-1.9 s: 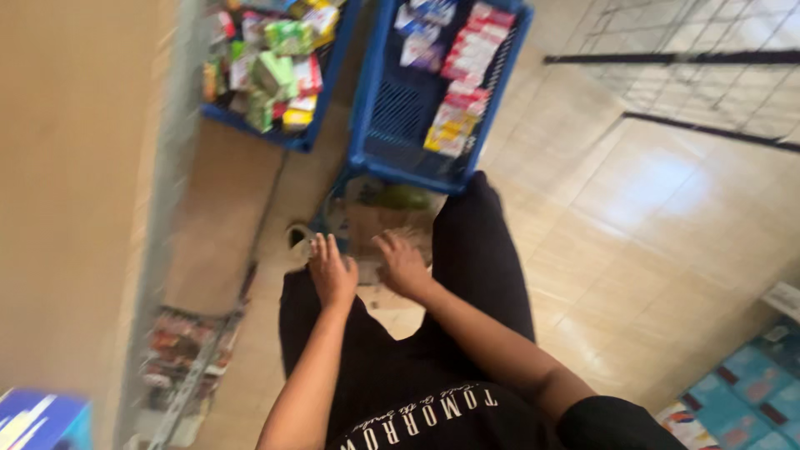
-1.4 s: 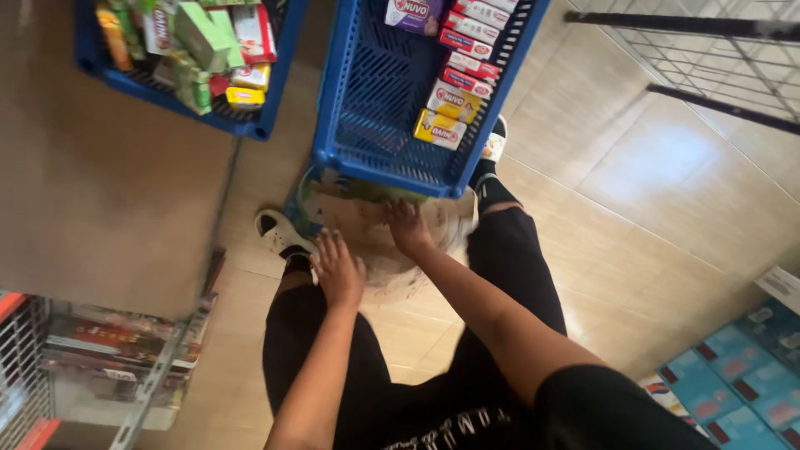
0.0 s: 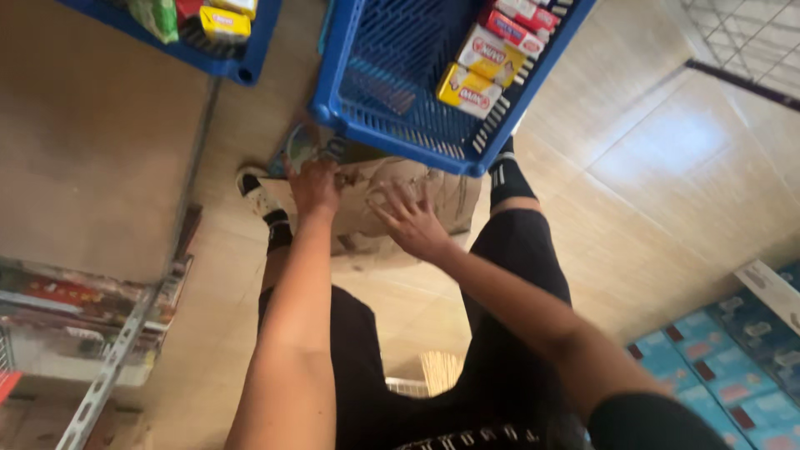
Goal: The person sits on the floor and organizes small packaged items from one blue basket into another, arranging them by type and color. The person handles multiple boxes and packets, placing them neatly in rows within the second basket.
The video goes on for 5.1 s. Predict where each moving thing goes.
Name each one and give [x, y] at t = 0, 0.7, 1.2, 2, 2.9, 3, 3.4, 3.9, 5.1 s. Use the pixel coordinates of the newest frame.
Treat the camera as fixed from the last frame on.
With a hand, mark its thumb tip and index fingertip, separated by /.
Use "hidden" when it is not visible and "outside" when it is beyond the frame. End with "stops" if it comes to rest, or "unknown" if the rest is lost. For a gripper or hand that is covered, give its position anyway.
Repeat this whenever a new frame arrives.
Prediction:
flattened brown cardboard sheet: [375, 210] [370, 209] [370, 209] [407, 213] [288, 395] [273, 405] [266, 411] outside [351, 364]
green gas cylinder: [405, 180] [405, 180] [405, 180] [405, 180] [405, 180] [405, 180] [420, 191] [391, 233] hidden
left hand: [337, 181]/[333, 171] [384, 269]/[357, 234] [395, 291]/[355, 282] [345, 288]/[306, 285] outside outside outside outside [377, 349]/[369, 352]
right hand: [394, 243]/[371, 207] [415, 234]/[393, 200] [433, 278]/[414, 240] [477, 253]/[503, 219] [445, 289]/[438, 258] [455, 266]/[437, 252] [445, 260]/[447, 257] [391, 308]/[391, 289] [393, 274]/[396, 242]

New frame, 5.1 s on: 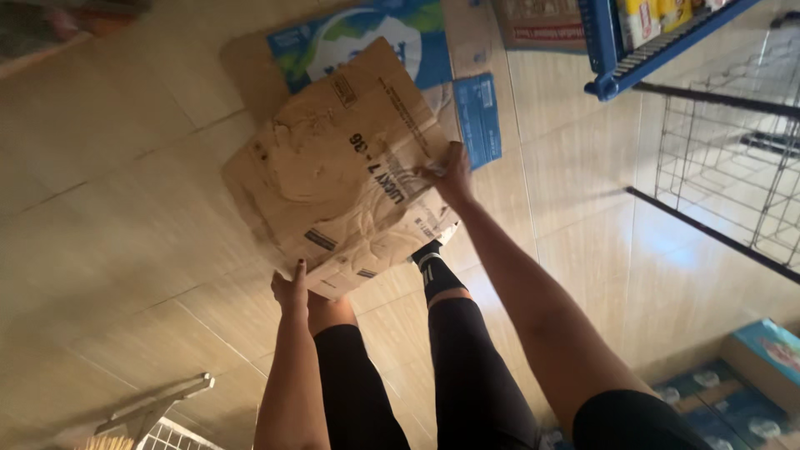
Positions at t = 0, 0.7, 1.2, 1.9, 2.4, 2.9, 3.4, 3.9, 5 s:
flattened brown cardboard sheet: [356, 175] outside stops
blue basket with neat rows of soap: [656, 31] [656, 31] [656, 31] [656, 31] [656, 31] [656, 31] [656, 31] outside outside
left hand: [304, 252]/[279, 258] [422, 231]/[384, 201] [515, 255]/[507, 187] [694, 104]/outside [720, 45]/outside outside outside outside outside
right hand: [418, 164]/[451, 134] [421, 213]/[440, 161] [514, 256]/[554, 177] [689, 124]/[781, 30] [737, 104]/outside outside outside outside [681, 26]/[720, 14]

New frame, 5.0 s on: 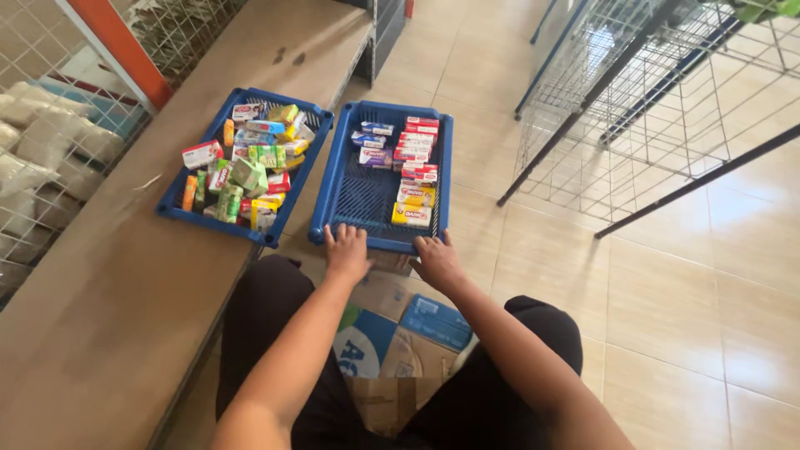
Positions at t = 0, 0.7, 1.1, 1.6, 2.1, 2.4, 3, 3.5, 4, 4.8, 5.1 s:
blue basket with neat rows of soap: [385, 175] [382, 177] [358, 148] [357, 151] [351, 163] [350, 168] [366, 192] [382, 216] [395, 225] stops
blue basket with jumbled packets: [246, 165] [246, 165] [246, 165] [246, 165] [246, 165] [246, 165] [246, 165] [246, 165] [246, 165] [233, 152] [246, 162]
teal cardboard box of goods: [390, 260] [390, 260] [390, 260] [387, 242] [390, 247] [399, 266] [369, 301] hidden hidden hidden hidden
left hand: [374, 260]/[360, 227] [329, 224]/[315, 216] [313, 208]/[313, 189] [309, 203]/[305, 199] [290, 204]/[287, 196] [293, 210]/[289, 200] [310, 258]/[309, 256] [324, 285]/[311, 280] [307, 239]/[290, 228] [270, 242]/[267, 238] [261, 265]/[253, 255]
right hand: [412, 259]/[416, 240] [412, 251]/[403, 243] [422, 234]/[424, 215] [382, 251]/[387, 241] [395, 243]/[398, 238] [400, 297]/[404, 293] [395, 343]/[385, 322] [431, 240]/[436, 215] [412, 248]/[415, 226] [404, 250]/[404, 232] [421, 238]/[426, 218]

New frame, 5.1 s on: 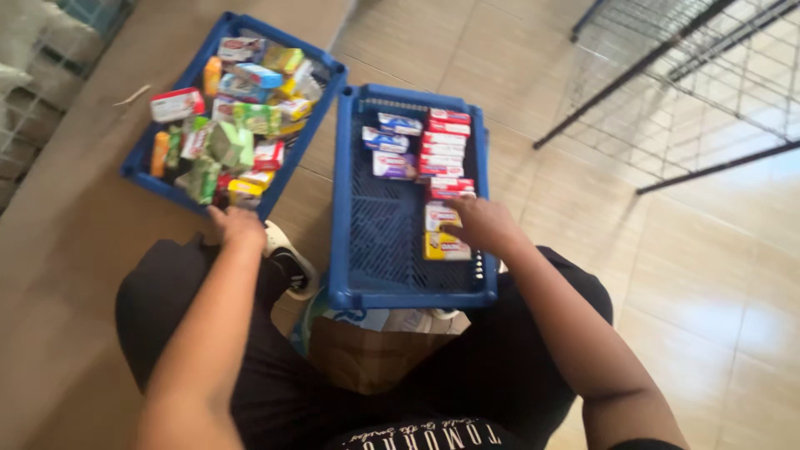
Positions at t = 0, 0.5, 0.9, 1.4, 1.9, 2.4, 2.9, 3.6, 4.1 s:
blue basket with jumbled packets: [235, 119] [268, 113] stops
blue and white soap bar: [400, 124] [400, 124] [400, 124] [400, 124] [400, 124] [400, 124] [398, 138] [379, 188] [393, 223]
blue and white soap bar: [385, 140] [385, 140] [385, 140] [385, 140] [385, 140] [385, 140] [385, 140] [371, 199] [393, 232]
purple Nuvo soap bar: [394, 165] [394, 165] [394, 165] [394, 165] [394, 165] [394, 165] [405, 182] [397, 219] [405, 248]
left hand: [257, 230]/[249, 217] [383, 196]/[370, 163] [376, 195]/[348, 150] [370, 190]/[337, 152] [362, 179]/[345, 176] [360, 177]/[340, 161] [401, 225]/[390, 184] [382, 208]/[387, 204] [388, 245]/[378, 219]
right hand: [443, 229]/[450, 203] [433, 192]/[428, 166] [428, 202]/[429, 185] [488, 187]/[503, 188] [493, 188]/[505, 190] [488, 189]/[506, 189] [397, 182]/[391, 134] [388, 202]/[371, 169] [394, 238]/[389, 201]

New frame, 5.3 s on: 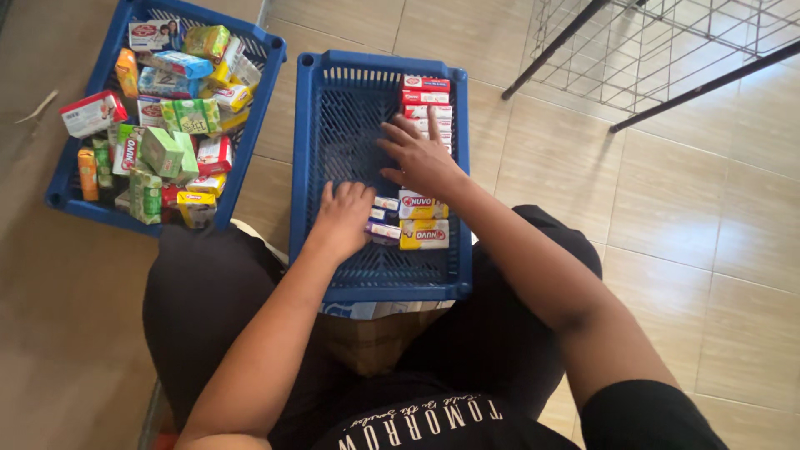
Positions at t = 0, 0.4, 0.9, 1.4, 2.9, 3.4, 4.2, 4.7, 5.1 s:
blue and white soap bar: [382, 202] [373, 202] [373, 182] stops
blue and white soap bar: [375, 214] [365, 214] [358, 209] [350, 203] stops
yellow Nuvo soap bar: [424, 204] [421, 204] [424, 217] [413, 224] [419, 193] [425, 175] stops
yellow Nuvo soap bar: [424, 234] [424, 234] [424, 234] [414, 243] [419, 208] [428, 189] stops
left hand: [366, 232]/[370, 192] [357, 228]/[359, 200] [377, 240]/[385, 188] [386, 241]/[381, 185] [370, 223]/[377, 186] [393, 220]/[398, 188] [412, 225]/[400, 169] [414, 217]/[390, 173] [415, 212]/[390, 167]
right hand: [385, 173]/[385, 143] [430, 211]/[424, 199] [425, 224]/[422, 201] [411, 247]/[406, 199] [438, 213]/[434, 189] [449, 192]/[447, 170] [448, 184]/[448, 157] [448, 188]/[448, 161] [427, 205]/[432, 167]

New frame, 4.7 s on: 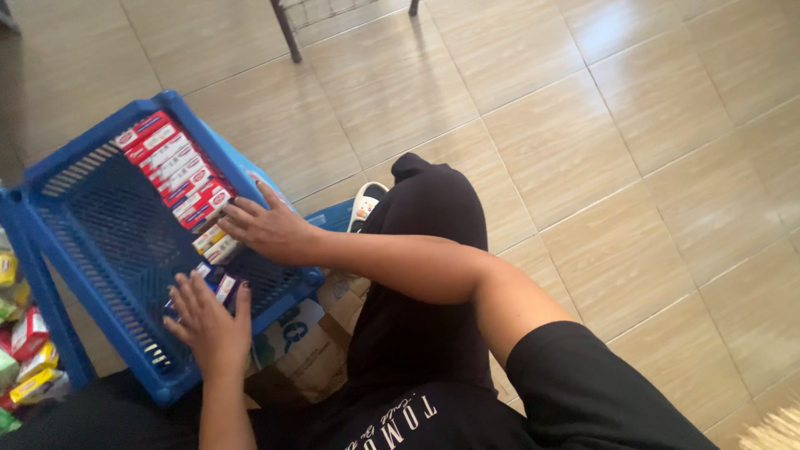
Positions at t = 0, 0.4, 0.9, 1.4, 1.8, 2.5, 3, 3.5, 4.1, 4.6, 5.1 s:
left hand: [246, 286]/[189, 273] [242, 281]/[183, 269] [241, 300]/[185, 284] [167, 357]/[89, 395] [147, 363]/[80, 400] [140, 359]/[76, 391] [221, 364]/[146, 398] [167, 365]/[95, 385] [140, 401]/[80, 424] [192, 403]/[118, 425] [251, 404]/[180, 425]
right hand: [246, 237]/[219, 219] [247, 264]/[214, 235] [238, 297]/[199, 272] [223, 361]/[156, 353] [178, 369]/[116, 379] [167, 365]/[100, 368] [185, 371]/[95, 366] [160, 412]/[87, 392] [145, 382]/[92, 347] [186, 393]/[121, 396] [234, 404]/[186, 389]

